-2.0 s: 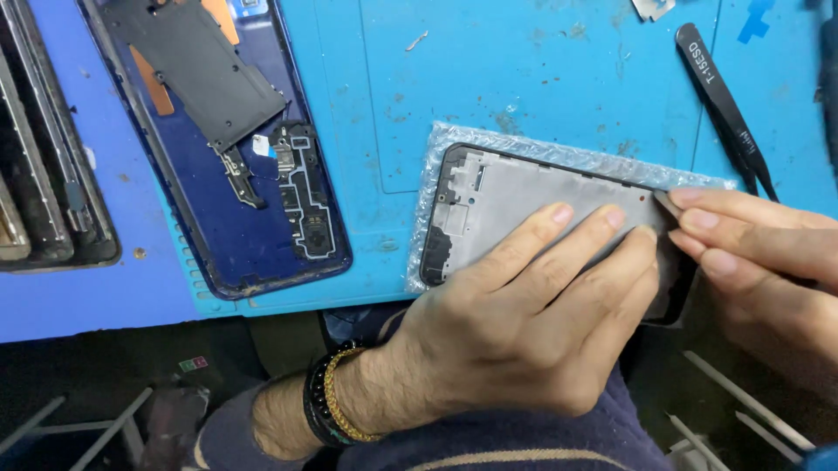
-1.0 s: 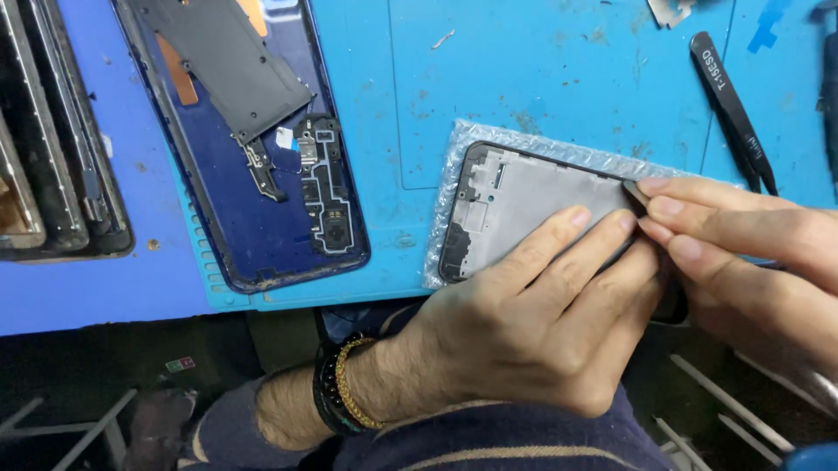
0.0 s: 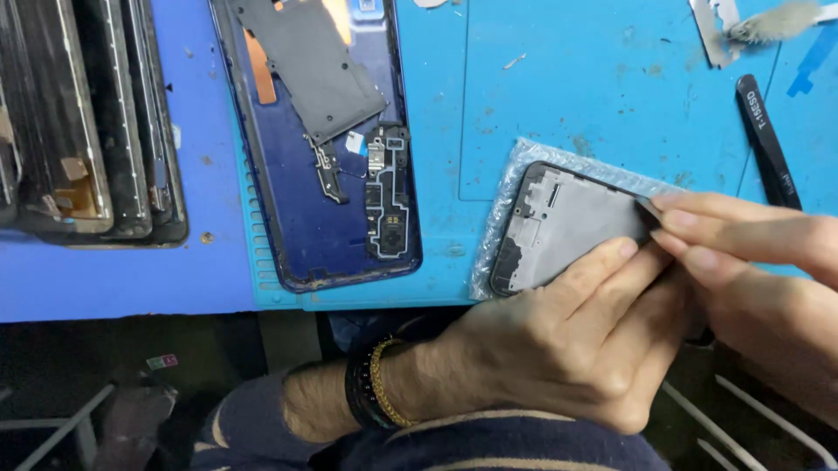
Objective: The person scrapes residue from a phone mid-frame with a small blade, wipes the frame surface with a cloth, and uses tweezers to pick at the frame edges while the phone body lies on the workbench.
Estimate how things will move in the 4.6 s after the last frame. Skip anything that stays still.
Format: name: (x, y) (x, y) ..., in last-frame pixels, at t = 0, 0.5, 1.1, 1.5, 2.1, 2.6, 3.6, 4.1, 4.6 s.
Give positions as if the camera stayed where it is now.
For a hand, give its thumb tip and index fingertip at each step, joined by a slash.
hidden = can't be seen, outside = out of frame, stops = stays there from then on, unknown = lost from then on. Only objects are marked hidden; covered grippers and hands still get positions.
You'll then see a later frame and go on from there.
grey phone mid-frame with bubble wrap backing: (597, 246) (599, 248) (582, 249) (593, 249) (572, 248) (571, 243) (561, 248) (615, 255) (657, 253)
metal scraper blade tool: (651, 212) (618, 211) (565, 188) (583, 187) (544, 182) (539, 179) (519, 190) hidden hidden
left hand: (658, 336)/(671, 266) (652, 351)/(646, 282) (660, 331)/(642, 286) (658, 337)/(642, 281) (665, 325)/(632, 285) (646, 331)/(639, 279) (629, 333)/(619, 309) (658, 326)/(662, 286) outside
right hand: (691, 253)/(705, 248) (653, 263)/(659, 254) (609, 237)/(613, 227) (627, 249)/(629, 236) (605, 248)/(595, 216) (596, 252)/(584, 218) (614, 257)/(590, 215) unknown

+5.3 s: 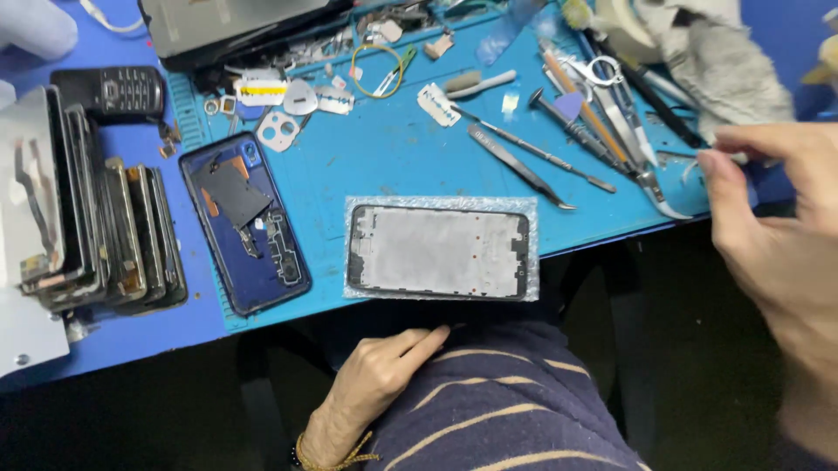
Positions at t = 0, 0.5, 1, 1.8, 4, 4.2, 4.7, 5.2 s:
off-white cleaning cloth: (727, 72) (698, 11) (441, 327) outside outside outside (383, 311) (724, 275)
right hand: (721, 165)/(736, 155) (689, 14)/outside (389, 287)/(347, 272) outside outside outside (409, 324)/(411, 311) outside/(794, 211)

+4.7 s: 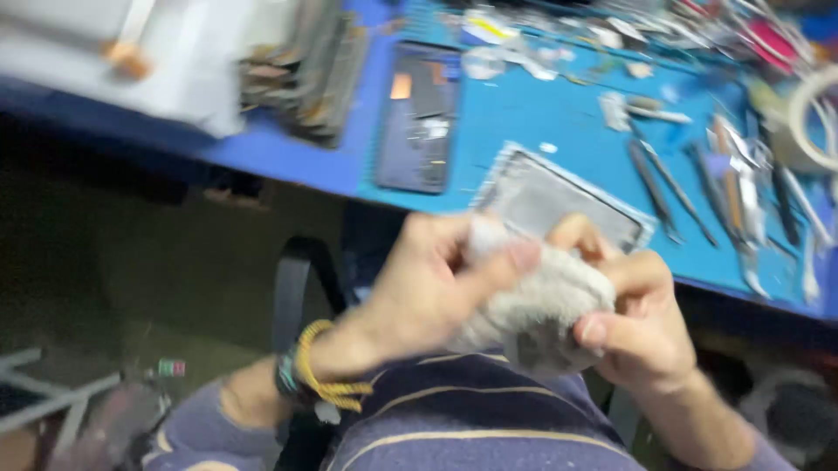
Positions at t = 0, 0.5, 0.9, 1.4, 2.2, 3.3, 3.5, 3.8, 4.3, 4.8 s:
grey phone mid-frame with bubble wrap backing: (557, 209) (557, 209) (676, 263) (664, 285) (617, 292) (605, 293) (603, 289) (599, 296) (589, 290) (592, 293)
off-white cleaning cloth: (537, 301) (832, 444) (806, 395) (779, 370) (748, 390) (684, 302) (677, 286) (694, 308) (745, 384) (731, 344)
left hand: (528, 258)/(526, 267) (701, 353)/(757, 305) (670, 315)/outside (659, 315)/outside (665, 296)/(660, 282) (643, 285)/(648, 280) (645, 283)/(649, 271) (644, 288)/(650, 278) stops
right hand: (583, 325)/(571, 315) outside (793, 344)/(814, 342) (789, 314)/(793, 310) (800, 343)/(766, 347) (728, 352)/(690, 297) (714, 341)/(683, 284) (729, 345)/(703, 309) (757, 426)/(732, 386) (704, 341)/(707, 329)

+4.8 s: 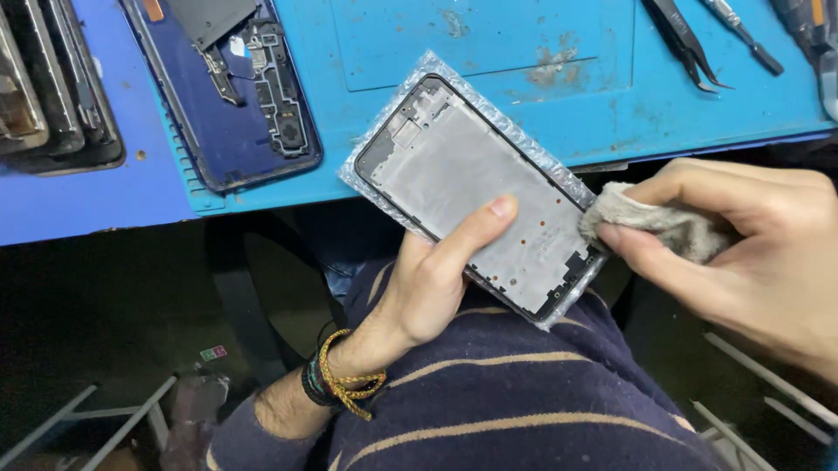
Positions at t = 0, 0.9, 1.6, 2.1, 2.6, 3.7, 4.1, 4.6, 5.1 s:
grey phone mid-frame with bubble wrap backing: (482, 199) (477, 193) (490, 249) (474, 258) (463, 254) (463, 249) stops
off-white cleaning cloth: (648, 222) (548, 143) (516, 104) (513, 111) (429, 120) (486, 112) (424, 105) (475, 111) (399, 119)
left hand: (497, 209)/(508, 178) (496, 207)/(509, 181) (496, 253)/(519, 211) (463, 248)/(490, 230) (461, 248)/(484, 236) (455, 243)/(480, 209) (459, 239)/(479, 225) (455, 240)/(481, 213) (464, 243)/(480, 232)
right hand: (611, 234)/(614, 211) (532, 166)/(545, 125) (503, 126)/(502, 82) (527, 126)/(508, 100) (450, 127)/(432, 104) (497, 130)/(481, 98) (453, 124)/(438, 93) (482, 120)/(469, 85) (431, 142)/(393, 113)

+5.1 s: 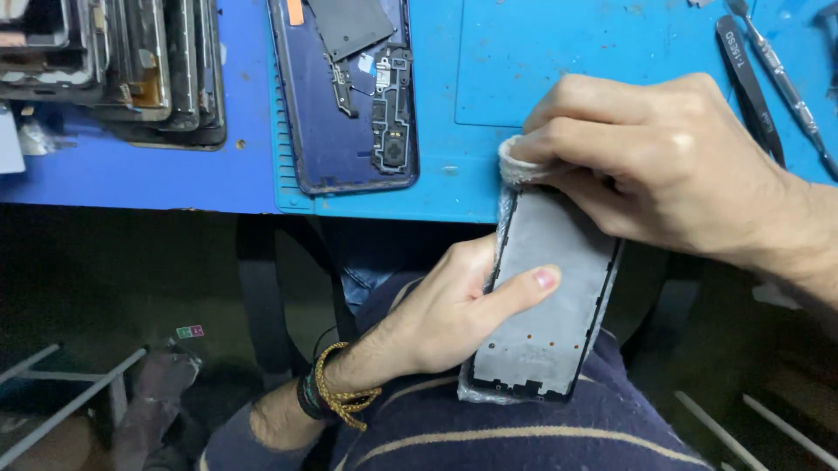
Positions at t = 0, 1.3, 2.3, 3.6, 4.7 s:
grey phone mid-frame with bubble wrap backing: (546, 284) (556, 293) (624, 268) (590, 252) (584, 252)
off-white cleaning cloth: (526, 162) (662, 191) (822, 299) (700, 223) (631, 184)
left hand: (554, 283)/(560, 274) (553, 280)/(567, 261) (628, 441)/(623, 317) (634, 284)/(654, 300) (632, 291)/(657, 287)
right hand: (548, 188)/(527, 157) (638, 183)/(652, 170) (812, 261)/(836, 297) (696, 235)/(709, 206) (613, 193)/(617, 161)

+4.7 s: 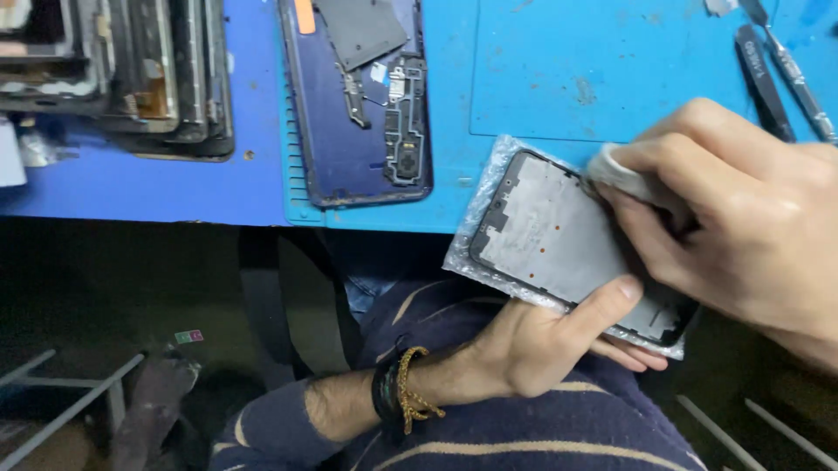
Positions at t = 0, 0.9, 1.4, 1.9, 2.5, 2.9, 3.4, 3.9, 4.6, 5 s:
grey phone mid-frame with bubble wrap backing: (580, 249) (568, 243) (571, 243) (574, 244) (588, 242) (594, 251) (599, 242) (580, 243) (604, 253) (569, 284)
off-white cleaning cloth: (626, 179) (565, 142) (564, 134) (576, 147) (743, 237) (780, 266) (796, 257) (605, 160) (546, 140) (608, 153)
left hand: (628, 288)/(654, 283) (620, 279)/(645, 296) (619, 276)/(646, 286) (623, 278)/(650, 276) (633, 277)/(656, 281) (634, 276)/(657, 290) (640, 270)/(666, 294) (623, 273)/(646, 280) (629, 298)/(636, 352) (567, 326)/(546, 366)
right hand: (608, 189)/(612, 156) (546, 174)/(565, 138) (537, 158)/(546, 132) (571, 168)/(579, 136) (709, 242)/(717, 208) (786, 293)/(783, 261) (766, 261)/(799, 236) (601, 180)/(620, 156) (574, 162)/(534, 141) (616, 165)/(609, 138)

